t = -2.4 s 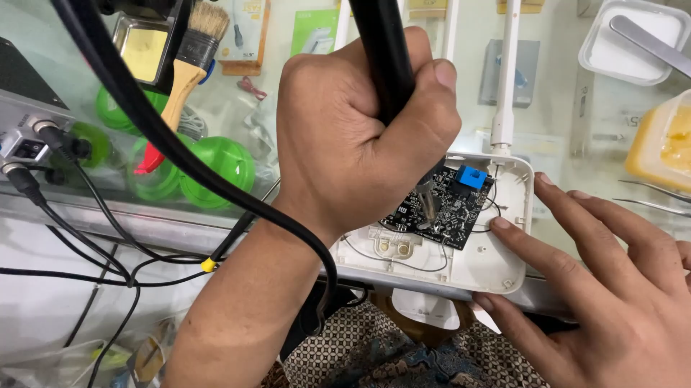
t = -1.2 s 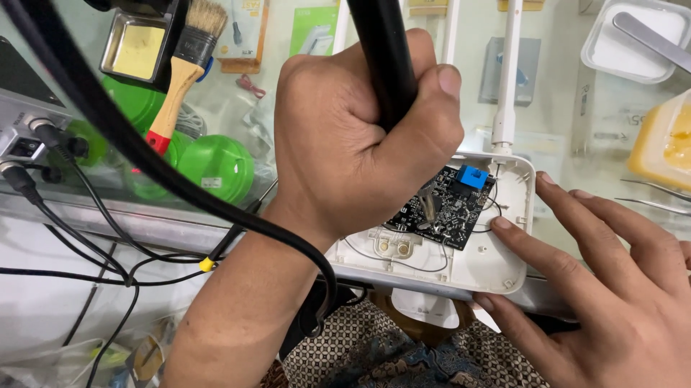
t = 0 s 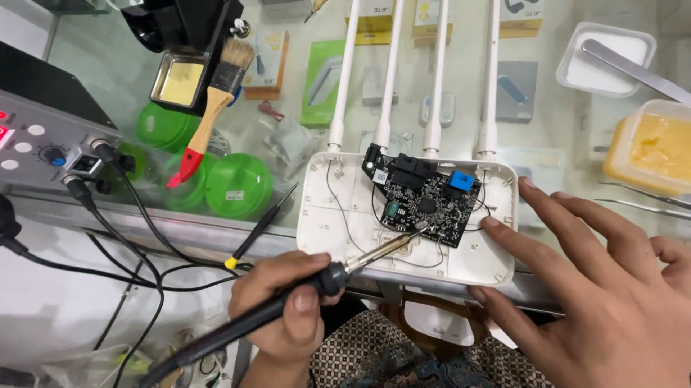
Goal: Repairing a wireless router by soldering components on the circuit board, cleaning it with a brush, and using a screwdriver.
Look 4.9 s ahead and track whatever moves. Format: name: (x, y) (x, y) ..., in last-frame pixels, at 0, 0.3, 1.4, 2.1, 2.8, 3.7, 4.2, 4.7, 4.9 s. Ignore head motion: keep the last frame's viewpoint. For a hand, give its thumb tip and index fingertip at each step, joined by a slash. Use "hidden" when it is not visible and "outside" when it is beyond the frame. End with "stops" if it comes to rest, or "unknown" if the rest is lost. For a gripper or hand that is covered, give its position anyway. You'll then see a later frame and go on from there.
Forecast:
black-handled soldering iron: (308, 289) (333, 303) (337, 299) (339, 299) (338, 303) (342, 293) (341, 292) (338, 290) (326, 293)
left hand: (308, 291)/(323, 260) (331, 309)/(337, 278) (335, 300)/(341, 273) (335, 301)/(344, 275) (347, 317)/(335, 283) (345, 303)/(345, 285) (344, 309)/(348, 292) (337, 308)/(342, 287) (323, 306)/(329, 288)

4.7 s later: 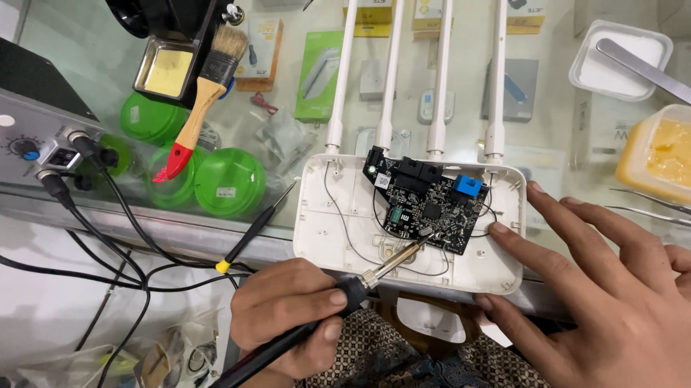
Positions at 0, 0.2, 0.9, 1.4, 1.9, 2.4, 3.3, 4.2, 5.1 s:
black-handled soldering iron: (339, 304) (327, 307) (338, 303) (338, 302) (337, 302) (335, 300) (327, 304) (327, 305) (326, 296)
left hand: (339, 324)/(344, 300) (324, 322)/(330, 301) (340, 317)/(346, 293) (337, 316)/(344, 292) (336, 319)/(343, 295) (334, 318)/(341, 293) (336, 311)/(344, 290) (332, 313)/(340, 291) (333, 303)/(339, 280)

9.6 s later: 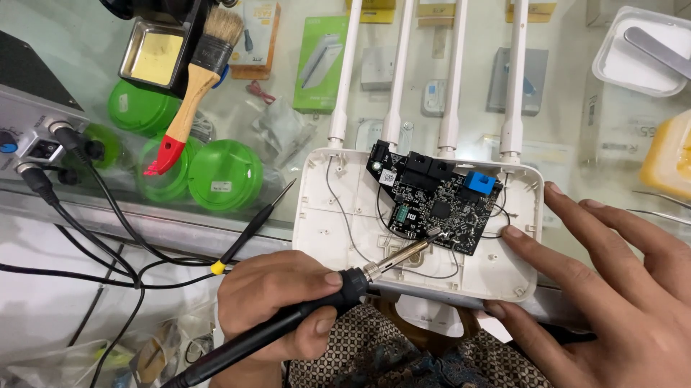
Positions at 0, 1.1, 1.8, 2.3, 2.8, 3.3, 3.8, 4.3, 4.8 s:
left hand: (328, 304)/(335, 282) (332, 317)/(341, 291) (332, 321)/(343, 297) (334, 314)/(344, 292) (332, 320)/(344, 293) (334, 315)/(345, 289) (335, 314)/(345, 289) (333, 313)/(344, 288) (323, 314)/(336, 292)

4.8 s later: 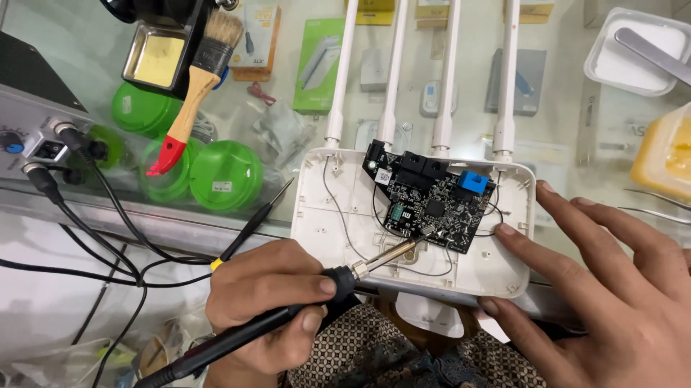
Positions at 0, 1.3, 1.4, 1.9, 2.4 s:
black-handled soldering iron: (317, 299) (318, 299) (322, 293) (335, 291) (276, 298)
left hand: (317, 309)/(331, 288) (306, 317)/(316, 288) (309, 310)/(317, 286) (331, 301)/(329, 282) (247, 302)/(268, 282)

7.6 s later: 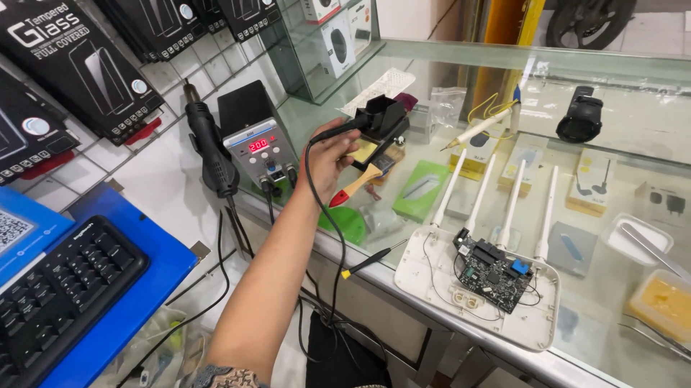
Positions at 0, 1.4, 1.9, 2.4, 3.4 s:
left hand: (346, 138)/(340, 122) (261, 158)/(251, 120) unknown

